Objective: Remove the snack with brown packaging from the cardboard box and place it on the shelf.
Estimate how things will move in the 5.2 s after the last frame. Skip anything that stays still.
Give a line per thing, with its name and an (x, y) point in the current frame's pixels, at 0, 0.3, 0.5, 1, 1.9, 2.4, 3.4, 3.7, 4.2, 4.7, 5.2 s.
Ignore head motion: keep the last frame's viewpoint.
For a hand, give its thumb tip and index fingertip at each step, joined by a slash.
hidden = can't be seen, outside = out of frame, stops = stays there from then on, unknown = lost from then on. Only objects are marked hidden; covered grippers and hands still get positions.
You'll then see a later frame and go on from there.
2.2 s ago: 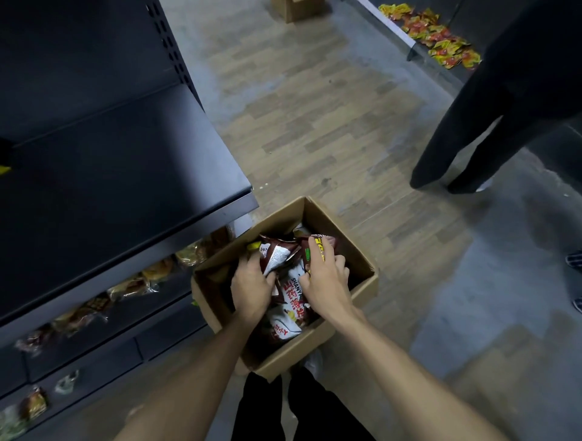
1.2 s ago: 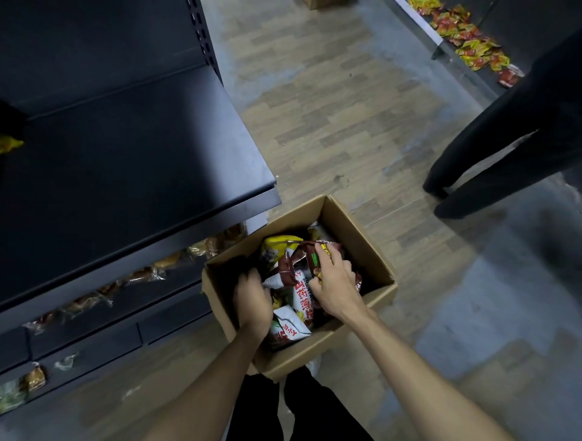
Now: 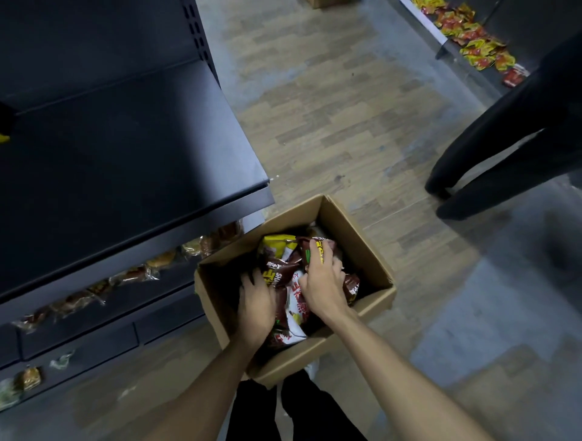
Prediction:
brown snack bag: (277, 274) (274, 281) (276, 282) (270, 267) outside hidden hidden hidden hidden hidden hidden
brown snack bag: (316, 256) (309, 258) (306, 259) (314, 246) (90, 392) hidden hidden hidden hidden hidden hidden
left hand: (271, 288)/(261, 274) (280, 295)/(267, 266) (284, 305)/(269, 265) (283, 289)/(264, 256) outside unknown
right hand: (305, 279)/(316, 242) (290, 277)/(312, 243) (287, 275)/(309, 243) (297, 268)/(309, 238) outside unknown

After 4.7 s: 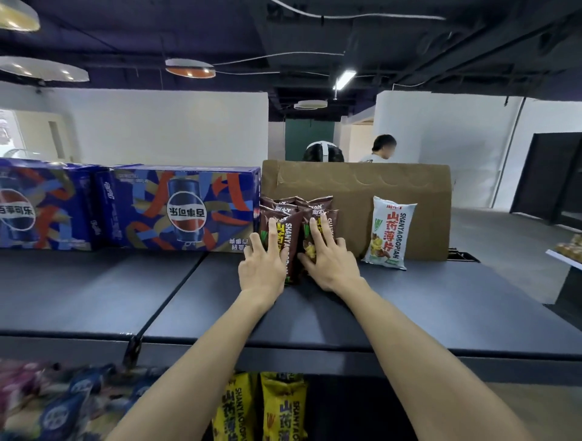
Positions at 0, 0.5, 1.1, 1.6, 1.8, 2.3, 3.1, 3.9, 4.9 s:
left hand: (285, 247)/(268, 219) (278, 269)/(264, 248) (273, 356)/(265, 331) outside/(487, 432) outside outside outside outside outside
right hand: (299, 252)/(312, 218) (322, 259)/(334, 244) (357, 374)/(369, 335) outside outside outside outside outside outside

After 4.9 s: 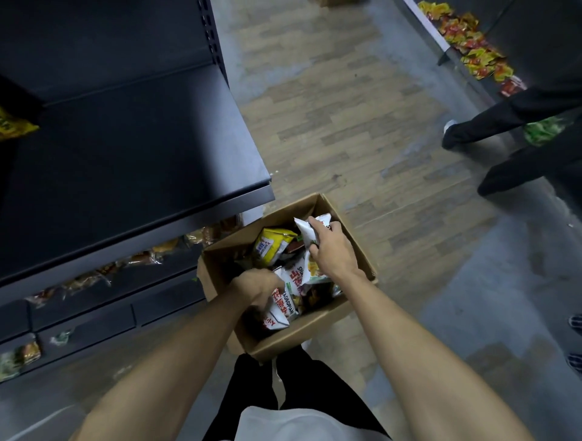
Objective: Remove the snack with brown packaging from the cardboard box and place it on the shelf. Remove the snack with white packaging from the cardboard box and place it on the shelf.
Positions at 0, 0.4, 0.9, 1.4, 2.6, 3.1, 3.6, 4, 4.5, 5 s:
white snack bag: (281, 300) (283, 284) (277, 264) (274, 258) (215, 311) hidden hidden hidden hidden hidden
white snack bag: (314, 247) (312, 246) (305, 244) (304, 246) (280, 273) hidden hidden hidden hidden hidden
left hand: (263, 307)/(276, 292) (266, 285)/(271, 278) (276, 276)/(269, 256) (282, 274)/(263, 243) (228, 326)/(208, 268) unknown
right hand: (312, 244)/(313, 216) (311, 242)/(312, 218) (306, 250)/(305, 227) (294, 251)/(310, 225) (273, 291)/(283, 253) unknown

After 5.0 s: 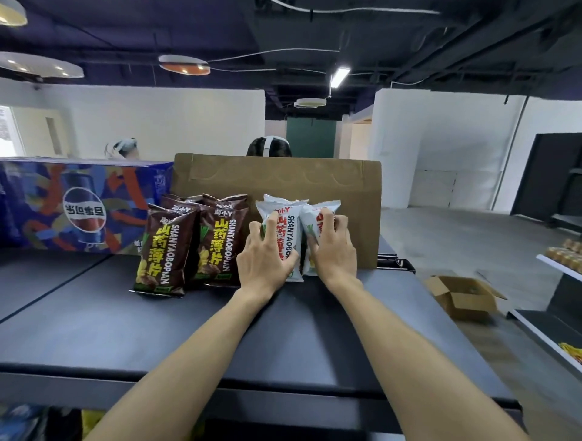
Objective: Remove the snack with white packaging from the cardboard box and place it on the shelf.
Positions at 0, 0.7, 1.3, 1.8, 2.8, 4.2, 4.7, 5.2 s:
white snack bag: (283, 239) (283, 240) (269, 236) (265, 240) stops
white snack bag: (319, 234) (322, 231) (303, 229) (305, 238) stops
left hand: (294, 252)/(275, 214) (301, 251)/(273, 214) (278, 241)/(258, 218) (270, 272)/(273, 238) outside outside outside outside
right hand: (310, 229)/(322, 212) (312, 237)/(327, 209) (288, 245)/(308, 213) (305, 262)/(310, 243) outside outside outside outside

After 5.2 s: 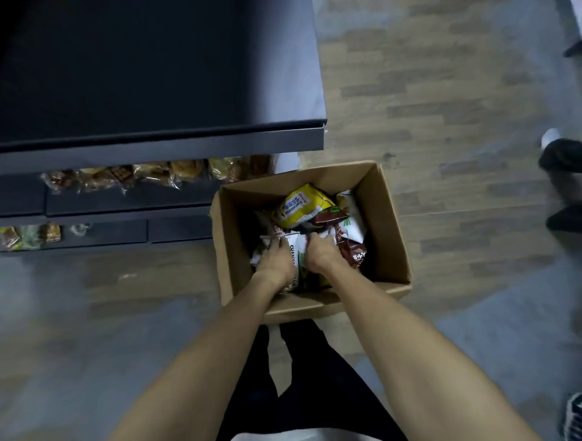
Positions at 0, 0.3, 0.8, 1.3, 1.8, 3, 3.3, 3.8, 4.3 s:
white snack bag: (291, 258) (285, 253) (281, 255) (280, 235) (270, 231) hidden hidden hidden hidden
left hand: (289, 264)/(282, 240) (290, 264)/(274, 229) (278, 253)/(272, 228) (283, 234)/(275, 205) (285, 230)/(264, 194) unknown
right hand: (310, 251)/(312, 237) (306, 253)/(305, 237) (309, 246)/(305, 228) (310, 230)/(315, 216) (335, 222)/(340, 191) unknown

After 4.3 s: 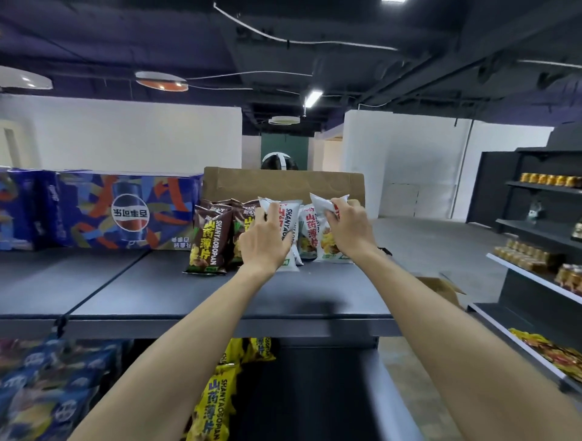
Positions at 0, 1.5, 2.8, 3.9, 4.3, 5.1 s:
white snack bag: (281, 233) (285, 241) (323, 273) hidden hidden hidden
white snack bag: (329, 227) (313, 239) (359, 268) hidden hidden hidden
left hand: (292, 228)/(273, 210) (291, 253)/(288, 230) (503, 421)/(486, 407) outside outside outside
right hand: (329, 210)/(331, 207) (312, 265)/(320, 237) outside outside outside outside

